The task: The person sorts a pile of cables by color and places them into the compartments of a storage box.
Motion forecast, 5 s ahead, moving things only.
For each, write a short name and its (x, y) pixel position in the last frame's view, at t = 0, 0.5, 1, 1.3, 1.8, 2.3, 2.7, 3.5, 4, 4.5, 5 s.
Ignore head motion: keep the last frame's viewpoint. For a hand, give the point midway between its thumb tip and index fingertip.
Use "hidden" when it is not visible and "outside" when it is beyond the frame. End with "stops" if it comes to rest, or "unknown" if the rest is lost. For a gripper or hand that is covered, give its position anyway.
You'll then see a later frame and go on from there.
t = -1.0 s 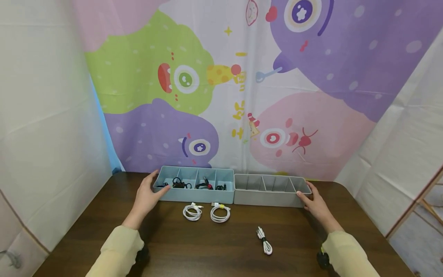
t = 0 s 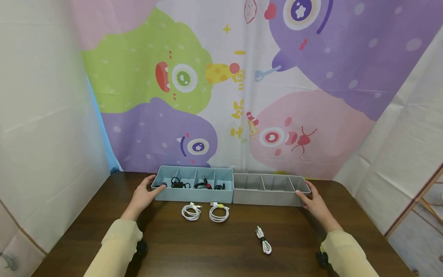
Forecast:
right hand: (296, 183) (295, 183) (296, 181) (296, 180) (296, 178) (292, 184) (286, 197) (269, 220) (262, 233) (259, 240) (261, 241)

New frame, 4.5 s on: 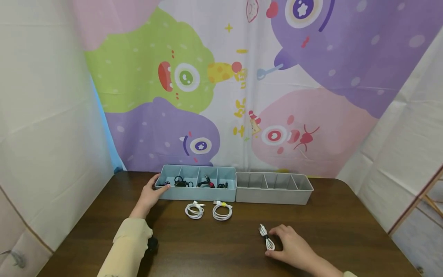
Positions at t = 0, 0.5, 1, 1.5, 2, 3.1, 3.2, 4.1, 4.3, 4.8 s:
white cable bundle with black tie: (267, 237) (268, 237) (269, 234) (269, 232) (267, 228) (271, 219) (271, 217) (271, 195) (271, 190) (268, 183)
right hand: (262, 238) (264, 238) (270, 236) (271, 233) (269, 226) (269, 211) (269, 208) (270, 188) (271, 184) (268, 178)

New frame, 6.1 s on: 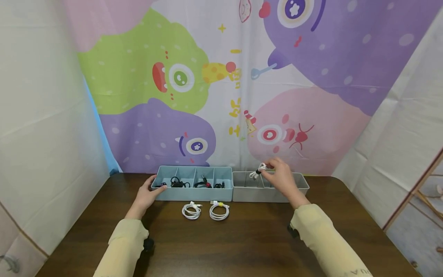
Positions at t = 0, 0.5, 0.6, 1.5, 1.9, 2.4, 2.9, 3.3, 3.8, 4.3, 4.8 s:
white cable bundle with black tie: (258, 172) (257, 175) (257, 177) (257, 183) stops
right hand: (258, 167) (258, 171) (258, 173) (254, 179) (254, 180) (255, 177) (256, 173) (256, 172) (253, 175) (250, 178) (245, 186)

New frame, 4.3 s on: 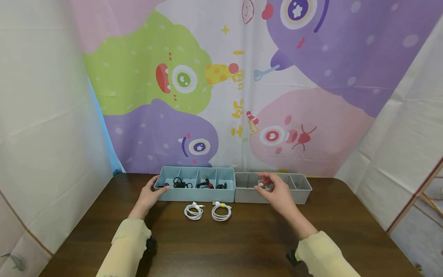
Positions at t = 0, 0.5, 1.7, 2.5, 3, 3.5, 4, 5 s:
right hand: (253, 179) (247, 187) (232, 201) (227, 205) (225, 207) (223, 207) (222, 209) (225, 213)

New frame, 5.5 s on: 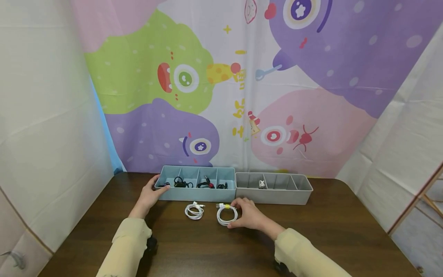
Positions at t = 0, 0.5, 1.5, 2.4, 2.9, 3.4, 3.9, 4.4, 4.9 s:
coiled white cable with yellow tie: (227, 215) (229, 211) (234, 201) (243, 190) (250, 182) (258, 175) (266, 169) (272, 164) (278, 163)
right hand: (227, 213) (229, 210) (234, 200) (243, 190) (249, 183) (256, 176) (264, 171) (271, 167) (274, 166)

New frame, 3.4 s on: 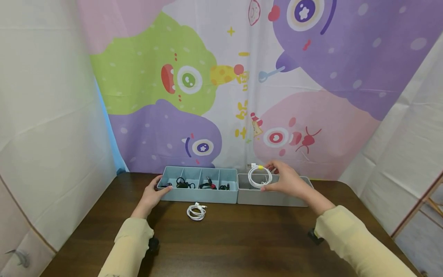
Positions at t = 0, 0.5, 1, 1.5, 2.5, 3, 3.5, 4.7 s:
coiled white cable with yellow tie: (260, 176) (268, 170) (275, 166) (280, 165) (289, 171) (291, 180) (292, 182) (280, 186)
right hand: (259, 177) (266, 172) (273, 169) (277, 167) (286, 172) (288, 180) (288, 182) (288, 183)

